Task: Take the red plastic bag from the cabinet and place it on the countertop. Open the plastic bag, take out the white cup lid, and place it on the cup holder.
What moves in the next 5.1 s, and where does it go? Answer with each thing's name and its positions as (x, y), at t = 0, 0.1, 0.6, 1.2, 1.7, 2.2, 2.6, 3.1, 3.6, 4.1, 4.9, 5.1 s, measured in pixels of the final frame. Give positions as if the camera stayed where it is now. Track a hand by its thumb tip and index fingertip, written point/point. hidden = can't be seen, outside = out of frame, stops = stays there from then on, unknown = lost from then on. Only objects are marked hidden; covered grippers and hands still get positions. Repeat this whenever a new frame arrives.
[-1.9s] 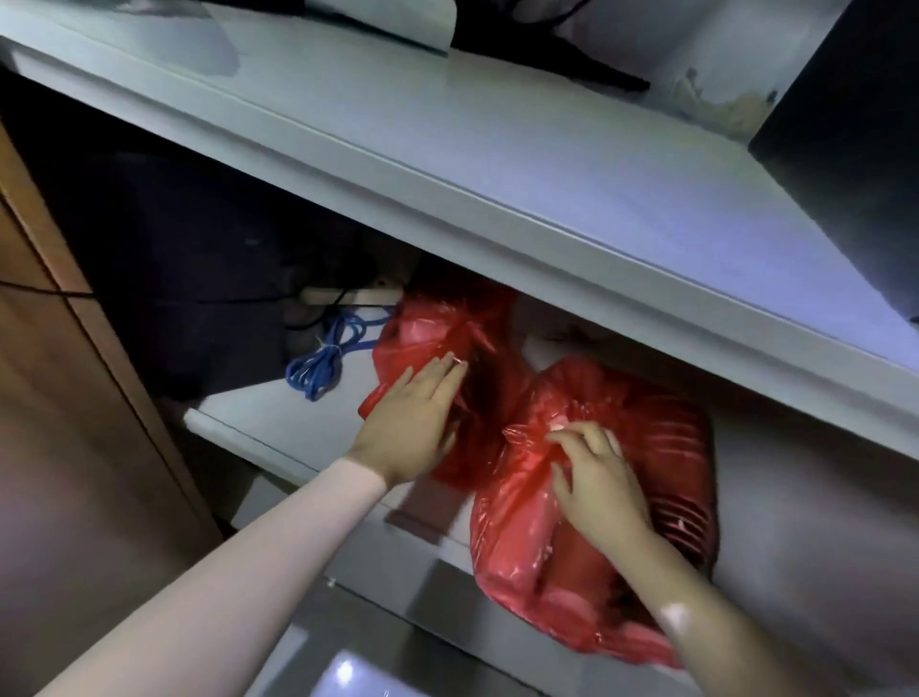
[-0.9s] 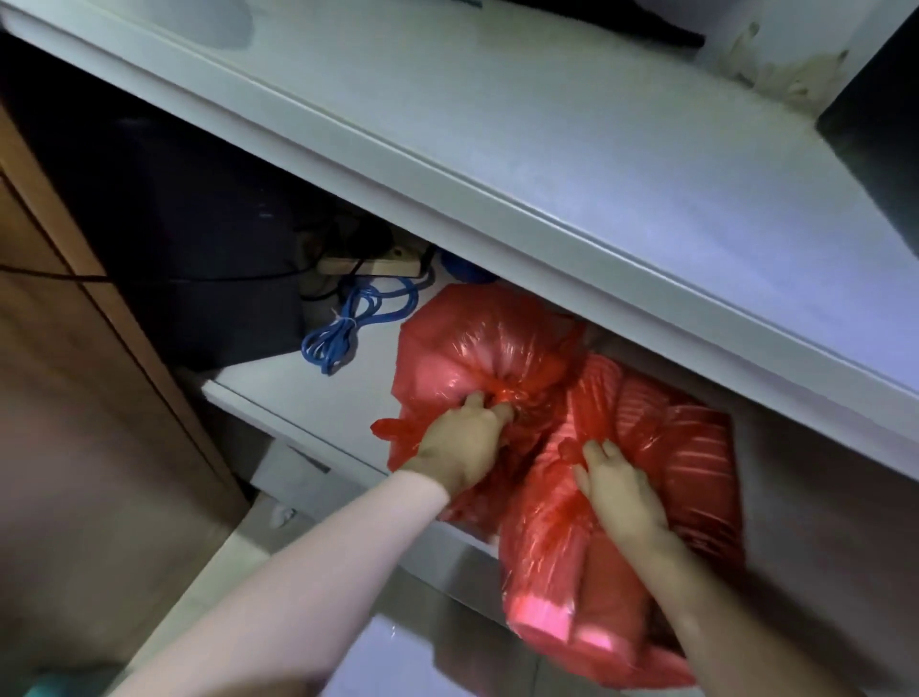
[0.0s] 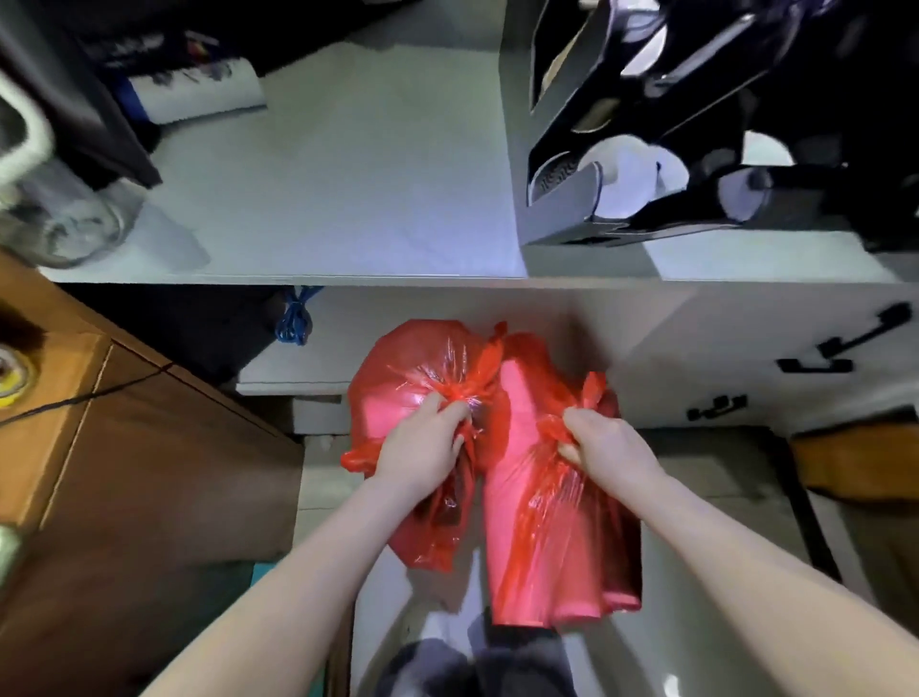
red plastic bag of lids: (419, 428) (459, 424) outside outside outside outside outside stops
red plastic bag of paper cups: (557, 496) (604, 513) outside outside outside outside outside outside outside outside outside outside
left hand: (461, 429)/(463, 417) (505, 433)/(508, 418) outside outside outside outside outside outside outside outside outside outside
right hand: (556, 444)/(571, 431) (605, 456)/(623, 444) outside unknown

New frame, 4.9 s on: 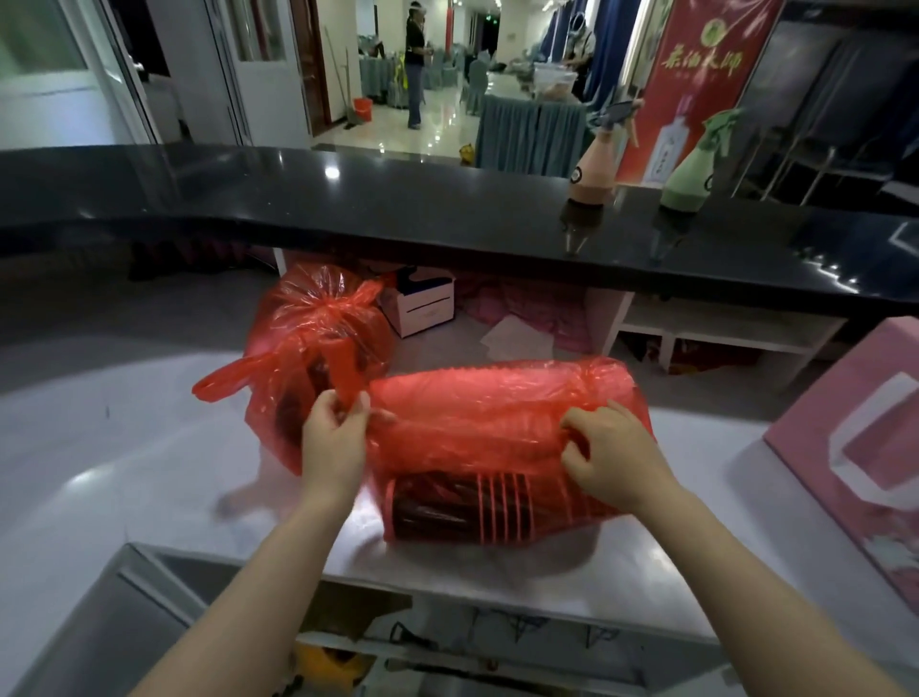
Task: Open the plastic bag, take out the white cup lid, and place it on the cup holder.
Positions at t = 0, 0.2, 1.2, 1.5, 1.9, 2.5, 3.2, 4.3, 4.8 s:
red plastic bag of lids: (313, 359) (313, 359) (313, 359) (313, 359) (313, 359) (313, 359) (313, 359) (267, 381) (228, 371)
red plastic bag of paper cups: (503, 450) (502, 453) (501, 467) (507, 469) (504, 459) (525, 438) (522, 395) stops
left hand: (365, 393)/(371, 401) (336, 388)/(342, 377) (399, 479)/(401, 476) (364, 532)/(407, 496) (451, 459)/(431, 462) (430, 462)/(432, 372) (429, 351)/(438, 309) (197, 347)/(203, 345) (189, 342)/(190, 310)
right hand: (568, 445)/(564, 440) (562, 449)/(566, 425) (639, 506)/(635, 522) (621, 506)/(611, 483) (603, 462)/(600, 444) (584, 419)/(606, 365) (510, 358)/(494, 333) (336, 335)/(318, 337) (220, 341)/(203, 308)

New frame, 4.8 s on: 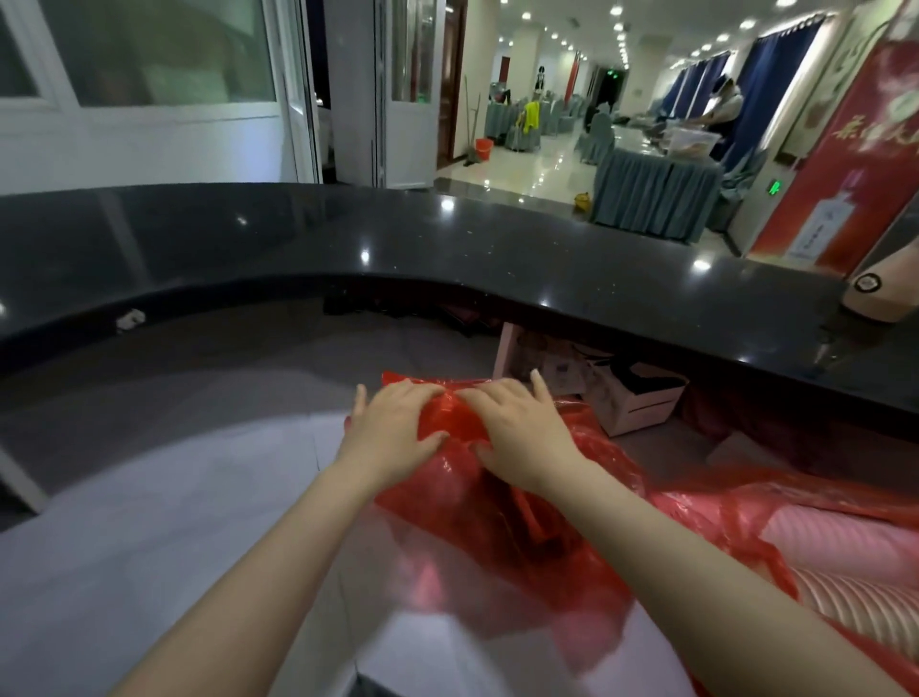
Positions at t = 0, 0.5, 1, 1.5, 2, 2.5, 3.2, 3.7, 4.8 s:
red plastic bag of lids: (488, 481) (480, 474) (490, 473) (486, 494) (475, 480) (504, 496) (511, 503) (491, 473) (501, 474)
stack of white cup lids: hidden hidden hidden hidden hidden (465, 473) (465, 473) (465, 473) (465, 432)
left hand: (441, 432)/(442, 393) (346, 400)/(355, 386) (375, 381)/(393, 333) (429, 435)/(420, 392) (448, 422)/(468, 412) (392, 493)/(410, 405) (449, 460)/(456, 479) (431, 465)/(480, 424) (438, 456)/(465, 390)
right hand: (477, 440)/(459, 394) (558, 409)/(535, 380) (588, 389)/(561, 375) (570, 462)/(565, 488) (509, 435)/(505, 442) (605, 512)/(562, 452) (608, 489)/(593, 450) (589, 453)/(578, 448) (500, 420)/(480, 403)

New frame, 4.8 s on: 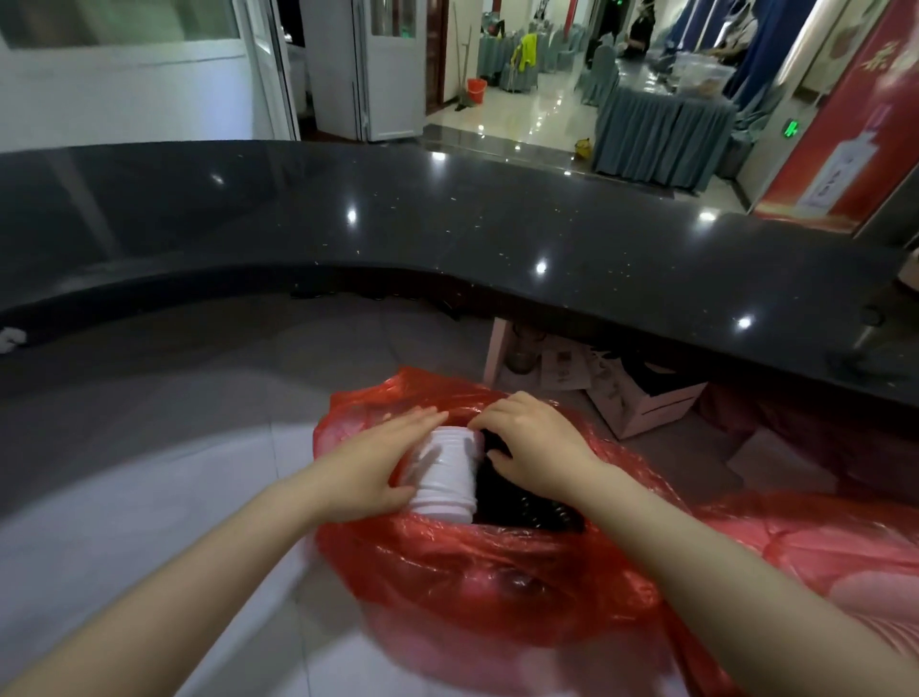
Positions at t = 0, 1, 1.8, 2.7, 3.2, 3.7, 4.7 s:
stack of white cup lids: (444, 473) (435, 493) (438, 457) (455, 661) hidden hidden hidden
left hand: (416, 488)/(447, 406) (433, 558)/(424, 438) (394, 489)/(382, 418) (437, 680)/(303, 610) unknown
right hand: (490, 441)/(466, 418) (462, 458)/(469, 459) (458, 469)/(479, 438) (467, 616)/(460, 496) unknown

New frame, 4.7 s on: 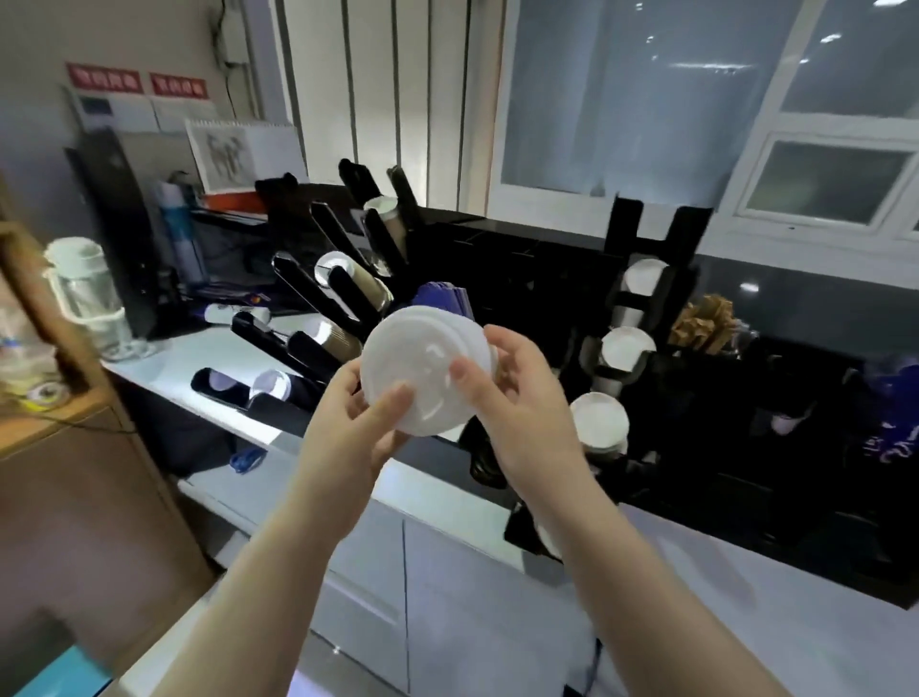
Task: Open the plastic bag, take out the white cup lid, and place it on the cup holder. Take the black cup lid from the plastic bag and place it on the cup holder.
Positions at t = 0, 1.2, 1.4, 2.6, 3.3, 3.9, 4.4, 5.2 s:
stack of white cup lids: (427, 369) (439, 384) (441, 389) (444, 399) (444, 399) hidden hidden hidden
left hand: (415, 389)/(405, 360) (426, 382)/(433, 383) (431, 386)/(428, 397) (401, 399)/(402, 343) outside outside outside outside
right hand: (450, 365)/(472, 329) (457, 381)/(463, 382) (460, 389)/(473, 384) (428, 384)/(436, 355) outside unknown

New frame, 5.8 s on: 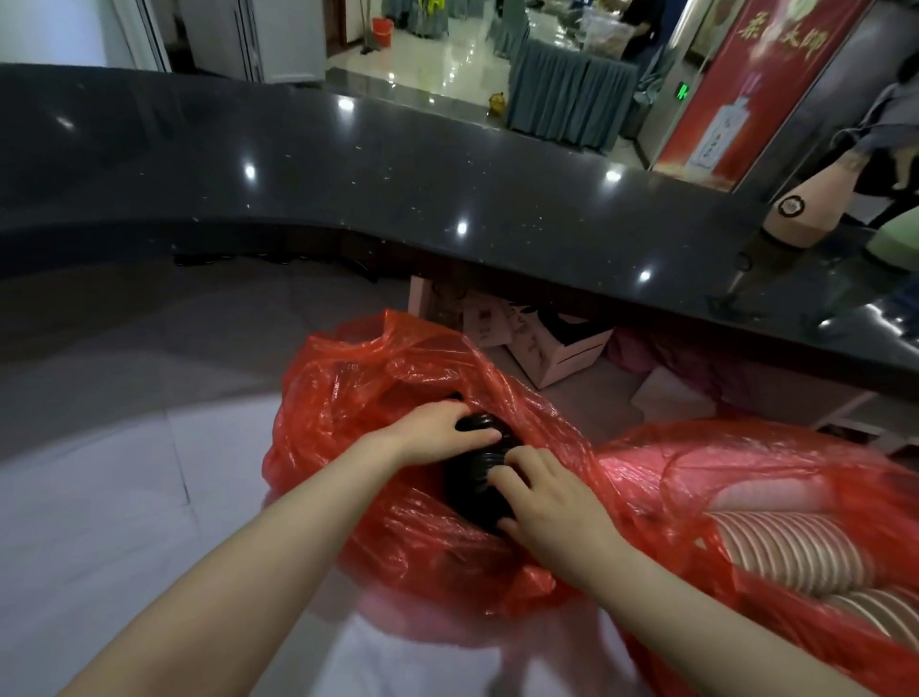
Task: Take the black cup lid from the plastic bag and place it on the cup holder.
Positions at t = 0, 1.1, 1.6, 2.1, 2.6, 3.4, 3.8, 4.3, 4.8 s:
stack of black cup lids: (481, 471) (477, 495) (475, 478) (465, 415) (452, 439) (455, 420) (480, 386) (438, 533) hidden
black cup lid: hidden hidden hidden (426, 514) (411, 519) (384, 472) (317, 449) outside hidden
left hand: (503, 430)/(485, 434) (478, 496)/(460, 449) (452, 511)/(441, 451) (424, 532)/(421, 509) (418, 561)/(435, 489) (352, 458)/(345, 450) (285, 452)/(287, 438) outside unknown
right hand: (512, 539)/(499, 482) (488, 526)/(462, 429) (478, 510)/(477, 417) (450, 439)/(483, 355) (439, 474)/(468, 378) (445, 442)/(436, 391) (476, 405)/(452, 342) (445, 629)/(428, 402) unknown

